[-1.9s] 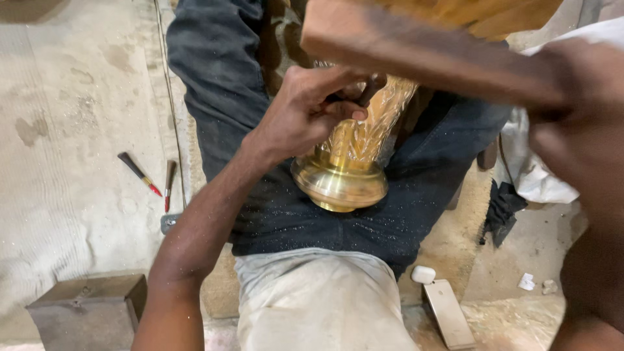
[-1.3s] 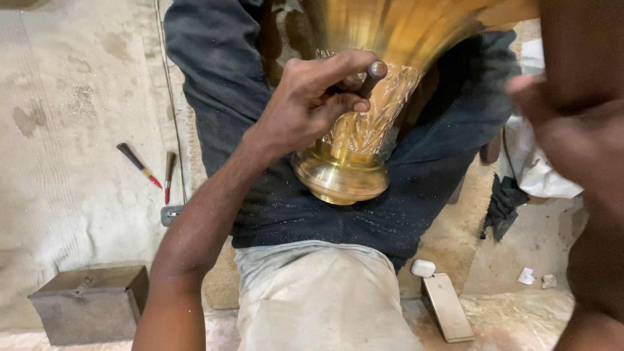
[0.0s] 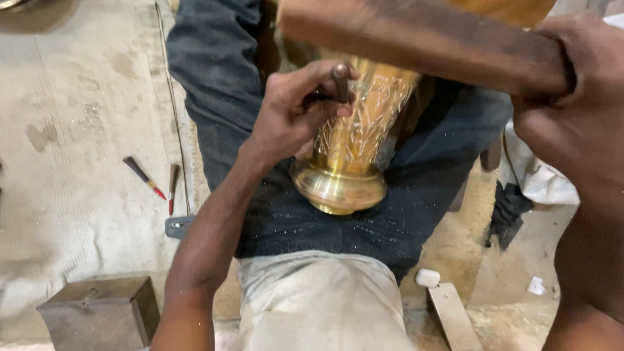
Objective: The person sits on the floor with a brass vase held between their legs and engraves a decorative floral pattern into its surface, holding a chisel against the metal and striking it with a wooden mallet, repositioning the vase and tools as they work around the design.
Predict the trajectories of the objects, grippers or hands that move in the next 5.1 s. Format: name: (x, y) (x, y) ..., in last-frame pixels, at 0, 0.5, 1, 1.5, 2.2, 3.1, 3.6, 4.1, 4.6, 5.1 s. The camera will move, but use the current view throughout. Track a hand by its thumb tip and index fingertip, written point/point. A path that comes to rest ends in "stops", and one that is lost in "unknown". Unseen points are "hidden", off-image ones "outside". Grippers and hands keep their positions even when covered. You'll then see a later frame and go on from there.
wooden mallet: (429, 41) (403, 53) (405, 79) (407, 64) (413, 75) (337, 121) (357, 137) (346, 140) (299, 139) (339, 160)
metal chisel: (341, 84) (343, 90) (345, 96) (348, 103) (328, 114) hidden hidden hidden hidden hidden
engraved brass vase: (369, 98) (369, 98) (369, 98) (369, 98) (366, 105) (361, 86) stops
left hand: (350, 105)/(356, 76) (340, 98)/(354, 70) (348, 107)/(350, 92) (337, 118)/(359, 88) (344, 132)/(343, 109) (332, 149)/(324, 139) (321, 158)/(320, 146) (324, 156)/(324, 151) (323, 161)/(314, 141) (328, 166)/(326, 144)
right hand: (514, 79)/(536, 46) (505, 88)/(520, 50) (498, 125)/(511, 87) (468, 109)/(483, 100) (488, 118)/(500, 101) (452, 131)/(455, 95) (462, 150)/(466, 110) (466, 146)/(470, 108) (465, 160)/(470, 121) (456, 167)/(467, 142)

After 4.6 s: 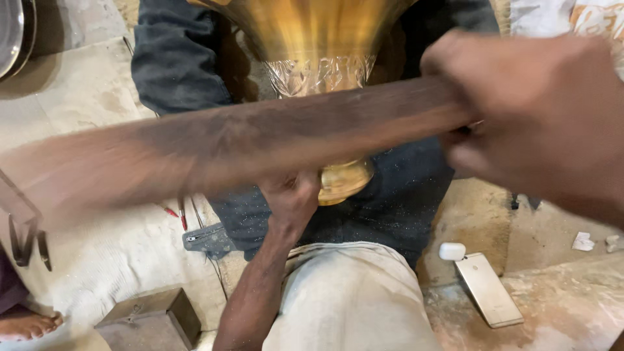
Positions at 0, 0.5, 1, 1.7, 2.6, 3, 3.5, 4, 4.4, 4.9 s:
wooden mallet: (273, 138) (323, 150) (348, 122) (317, 107) (314, 124) (319, 110) (317, 127) (324, 101) (287, 128) (291, 123)
left hand: (313, 153)/(299, 135) (320, 157)/(312, 135) (316, 142)/(318, 129) (322, 137)/(322, 117) (323, 122)/(319, 112) (326, 125)/(316, 112) (334, 128)/(327, 117) (325, 126)/(328, 117) (328, 130)/(319, 119) (328, 130)/(319, 108)
right hand: (451, 123)/(445, 80) (447, 133)/(453, 103) (460, 102)/(458, 77) (451, 103)/(458, 71) (439, 93)/(423, 43) (427, 95)/(421, 48) (444, 112)/(447, 61) (436, 94)/(442, 49) (440, 112)/(441, 62) (451, 113)/(450, 56)

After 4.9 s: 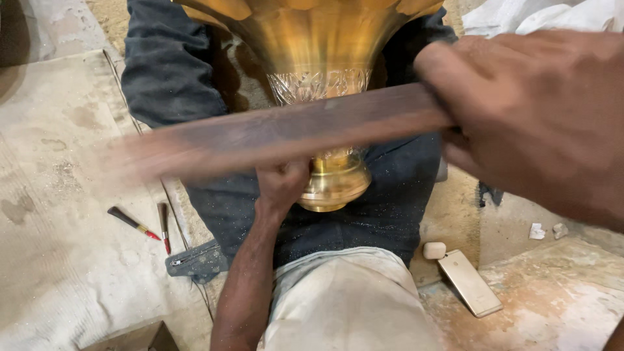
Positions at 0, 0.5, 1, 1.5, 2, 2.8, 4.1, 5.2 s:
wooden mallet: (293, 133) (312, 132) (301, 131) (323, 147) (446, 61) (316, 33) (338, 78) (295, 106)
metal chisel: hidden hidden hidden hidden (236, 123) (314, 110) hidden hidden
engraved brass vase: (321, 82) (321, 82) (321, 82) (321, 82) (319, 84) (299, 92) stops
left hand: (317, 142)/(307, 121) (316, 142)/(309, 126) (320, 140)/(304, 112) (319, 143)/(309, 126) (259, 124)/(230, 104) (331, 118)/(318, 107) (333, 112)/(319, 97) (333, 118)/(331, 108)
right hand: (440, 119)/(438, 70) (438, 118)/(438, 80) (442, 119)/(444, 83) (452, 136)/(458, 93) (401, 138)/(419, 128) (415, 73)/(419, 44) (440, 65)/(427, 8) (424, 73)/(418, 20)

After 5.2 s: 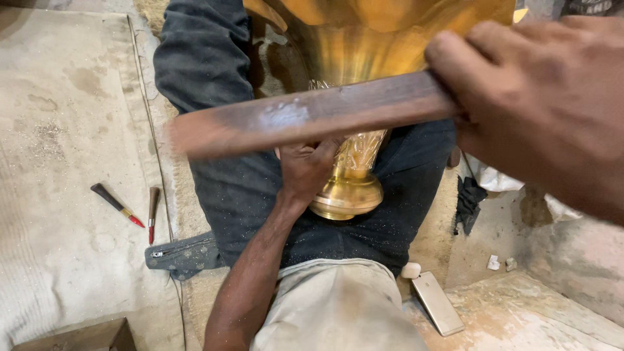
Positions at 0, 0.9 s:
wooden mallet: (322, 114) (346, 117)
left hand: (345, 131)/(345, 122) (330, 133)/(330, 112)
right hand: (448, 108)/(453, 61) (465, 111)/(462, 59)

